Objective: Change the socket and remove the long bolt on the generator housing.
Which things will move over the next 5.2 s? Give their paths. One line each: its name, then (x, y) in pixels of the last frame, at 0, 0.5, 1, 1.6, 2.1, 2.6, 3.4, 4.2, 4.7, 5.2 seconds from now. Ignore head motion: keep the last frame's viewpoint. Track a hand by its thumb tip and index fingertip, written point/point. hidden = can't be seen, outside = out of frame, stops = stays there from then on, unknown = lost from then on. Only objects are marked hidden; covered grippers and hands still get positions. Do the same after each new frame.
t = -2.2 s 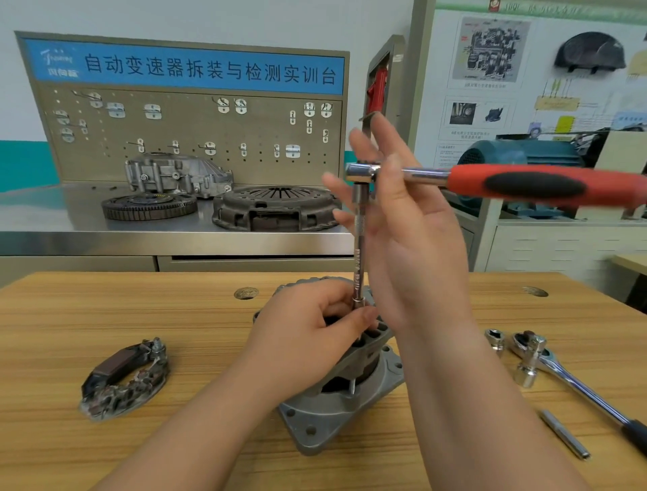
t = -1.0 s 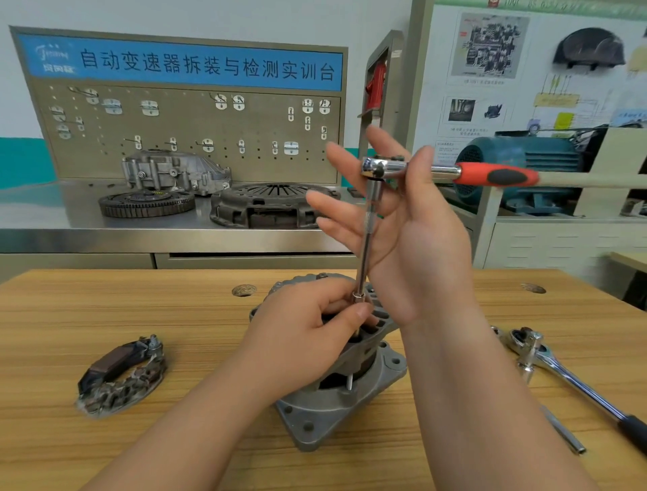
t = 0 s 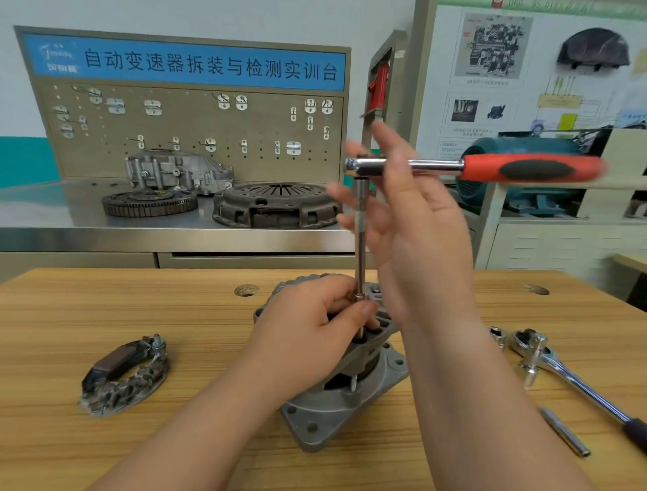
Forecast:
red-handled ratchet wrench with extension and socket: (450, 167) (454, 177) (446, 180) (453, 172) (444, 170) (449, 167) (449, 168) (450, 168) (445, 167) (444, 165)
right hand: (389, 147)/(370, 121) (382, 150)/(372, 115) (377, 150)/(370, 106) (393, 145)/(381, 112) (379, 145)/(365, 114) (393, 144)/(370, 113) (396, 145)/(365, 125) (404, 142)/(372, 120) (407, 143)/(366, 123) (416, 141)/(366, 128)

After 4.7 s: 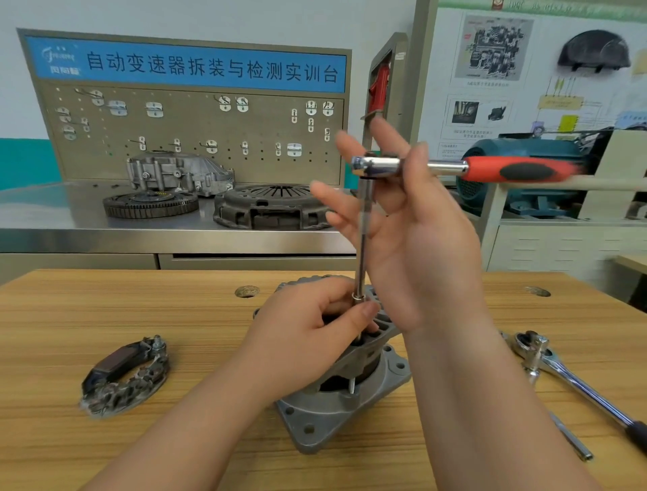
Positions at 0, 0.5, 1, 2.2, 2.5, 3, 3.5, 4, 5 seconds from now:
right hand: (407, 143)/(366, 124) (416, 142)/(365, 129) (421, 141)/(370, 121) (385, 153)/(372, 120) (409, 148)/(358, 138) (418, 145)/(374, 132) (399, 143)/(368, 124) (392, 144)/(371, 114) (384, 149)/(376, 108)

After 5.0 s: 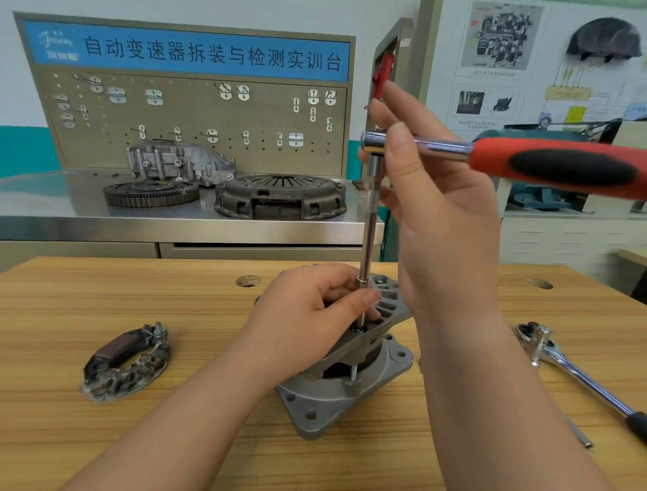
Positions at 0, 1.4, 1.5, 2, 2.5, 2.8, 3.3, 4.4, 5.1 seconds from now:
red-handled ratchet wrench with extension and socket: (460, 152) (461, 143) (452, 148) (453, 141) (457, 149) (458, 144) (462, 144) (464, 140) (465, 139)
right hand: (391, 130)/(383, 86) (401, 127)/(384, 97) (388, 132)/(379, 93) (392, 121)/(374, 87) (400, 126)/(380, 85) (417, 120)/(378, 101) (398, 125)/(376, 95) (424, 122)/(379, 104) (403, 120)/(379, 94)

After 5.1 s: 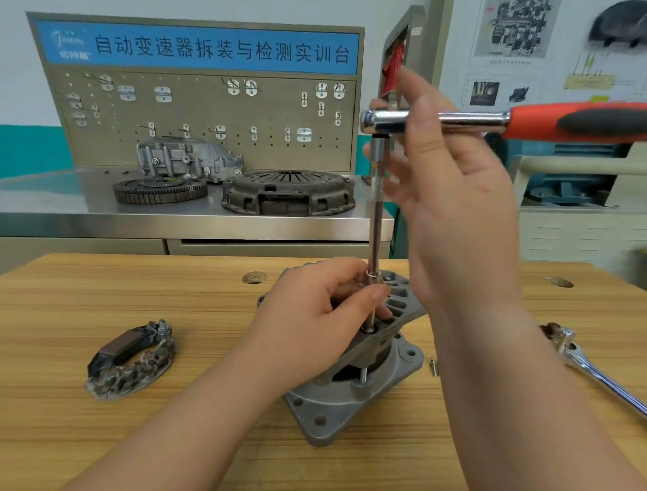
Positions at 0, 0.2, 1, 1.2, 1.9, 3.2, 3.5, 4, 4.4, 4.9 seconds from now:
left hand: (380, 283)/(382, 295) (386, 284)/(389, 296) (383, 284)/(386, 296) (388, 284)/(389, 294) (383, 284)/(389, 298) (387, 285)/(401, 287) (381, 288)/(389, 290) (385, 287)/(389, 298) (384, 286)/(389, 295) (385, 288)/(392, 294)
right hand: (415, 100)/(388, 72) (427, 100)/(385, 76) (409, 105)/(391, 75) (429, 103)/(383, 81) (426, 102)/(393, 79) (449, 107)/(392, 86) (396, 111)/(386, 69) (406, 110)/(397, 60) (418, 105)/(399, 68) (403, 106)/(394, 62)

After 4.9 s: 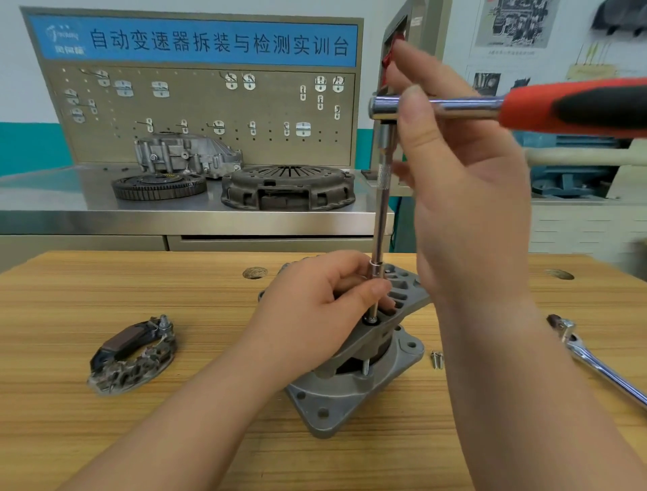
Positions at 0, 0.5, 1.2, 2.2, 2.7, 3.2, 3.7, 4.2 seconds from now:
right hand: (403, 95)/(393, 50) (406, 101)/(396, 56) (454, 91)/(397, 77) (426, 88)/(385, 76) (415, 90)/(390, 61) (418, 89)/(394, 51) (407, 92)/(391, 57) (416, 93)/(402, 53)

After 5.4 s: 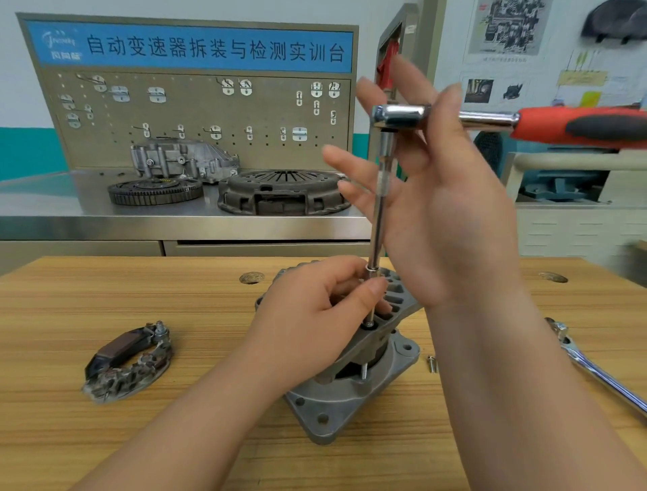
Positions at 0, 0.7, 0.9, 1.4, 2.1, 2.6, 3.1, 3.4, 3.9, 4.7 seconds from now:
red-handled ratchet wrench with extension and socket: (490, 121) (492, 124) (477, 121) (464, 137) (467, 121) (469, 120) (466, 120) (478, 120) (469, 122) (476, 125)
left hand: (387, 276)/(392, 286) (381, 281)/(394, 284) (384, 281)/(389, 285) (378, 287)/(391, 286) (385, 277)/(397, 284) (387, 275)/(398, 286) (380, 281)/(391, 283) (387, 274)/(392, 283) (382, 276)/(395, 279) (381, 282)/(390, 287)
right hand: (441, 93)/(386, 69) (437, 92)/(386, 77) (403, 101)/(389, 60) (386, 112)/(384, 63) (445, 93)/(387, 73) (452, 93)/(388, 75) (431, 96)/(378, 83) (431, 95)/(382, 77) (438, 99)/(383, 77) (405, 102)/(393, 55)

